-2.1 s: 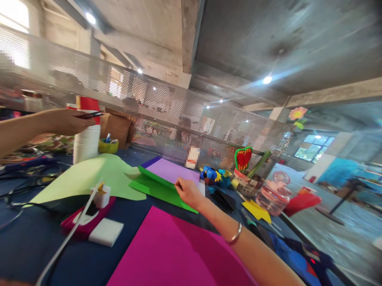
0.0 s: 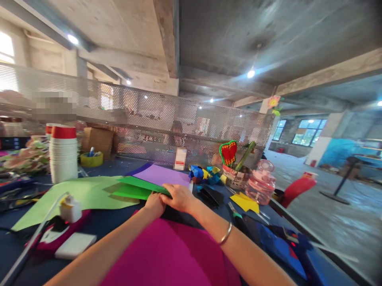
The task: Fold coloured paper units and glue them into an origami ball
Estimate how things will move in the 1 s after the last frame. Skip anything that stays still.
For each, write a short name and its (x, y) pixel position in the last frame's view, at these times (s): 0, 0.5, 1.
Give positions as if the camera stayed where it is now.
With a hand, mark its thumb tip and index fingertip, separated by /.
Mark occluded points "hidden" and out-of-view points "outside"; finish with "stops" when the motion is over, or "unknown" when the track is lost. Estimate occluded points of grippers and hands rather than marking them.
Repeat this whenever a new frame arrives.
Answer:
stack of coloured paper sheets: (158, 180) (156, 176) (165, 156)
darker green paper sheet: (137, 193) (140, 189) (153, 186)
left hand: (171, 204)/(170, 198) (169, 200)/(169, 195) (162, 199)/(173, 193)
right hand: (162, 195)/(162, 187) (175, 193)/(168, 192) (183, 159)/(184, 162)

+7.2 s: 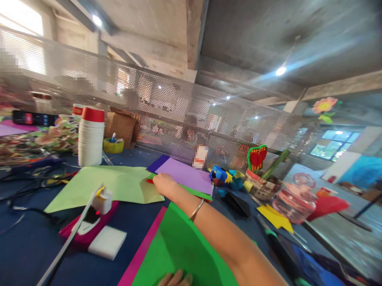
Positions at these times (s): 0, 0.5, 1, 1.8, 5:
stack of coloured paper sheets: (184, 175) (173, 178) (182, 174) (183, 166) (176, 174)
darker green paper sheet: hidden hidden (186, 248) (194, 219) (194, 219)
bright green paper sheet: hidden hidden (160, 185) (172, 183) (201, 269)
right hand: (152, 188)/(154, 182) (170, 160)/(173, 162) (162, 187)/(163, 186) (181, 177)/(183, 175) outside

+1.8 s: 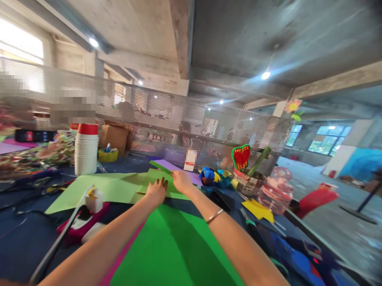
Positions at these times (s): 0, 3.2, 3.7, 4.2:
stack of coloured paper sheets: (173, 169) (167, 177) stops
bright green paper sheet: (164, 185) (184, 256) (197, 247) (197, 247)
left hand: (167, 195)/(168, 185) outside (211, 184)/(206, 169) (212, 186)/(212, 171)
right hand: (169, 178)/(171, 176) outside unknown

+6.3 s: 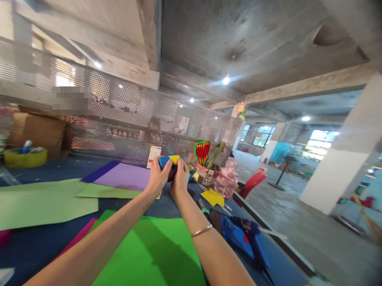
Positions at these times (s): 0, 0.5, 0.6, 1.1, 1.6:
blue and yellow origami ball: (169, 165) (170, 165) (173, 165) (171, 168) (174, 171)
left hand: (170, 161)/(165, 157) (173, 160)/(166, 156) (178, 162)/(167, 155) (175, 175)/(167, 158) (173, 180)/(170, 165)
right hand: (180, 159)/(176, 159) (181, 158)/(179, 157) (184, 157)/(182, 156) (186, 173)/(186, 176) (179, 201)/(181, 196)

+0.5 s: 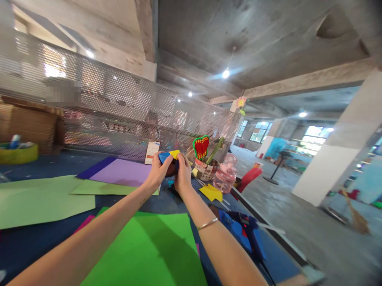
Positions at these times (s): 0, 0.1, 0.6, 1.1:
left hand: (172, 157)/(165, 153) (176, 159)/(166, 151) (174, 172)/(165, 154) (171, 177)/(169, 162)
right hand: (180, 155)/(178, 153) (183, 154)/(181, 153) (185, 170)/(184, 172) (178, 198)/(179, 193)

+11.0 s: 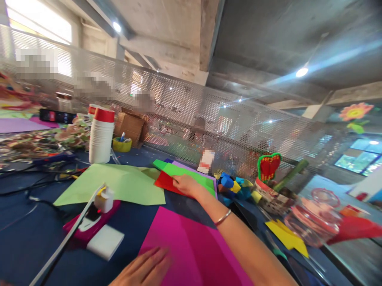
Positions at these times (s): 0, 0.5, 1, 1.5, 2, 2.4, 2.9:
right hand: (173, 181)/(173, 183) (183, 174)/(184, 170) (181, 175)/(182, 175) (183, 172)/(184, 179) (180, 176)/(180, 182) (181, 175)/(181, 183) (182, 176)/(180, 179)

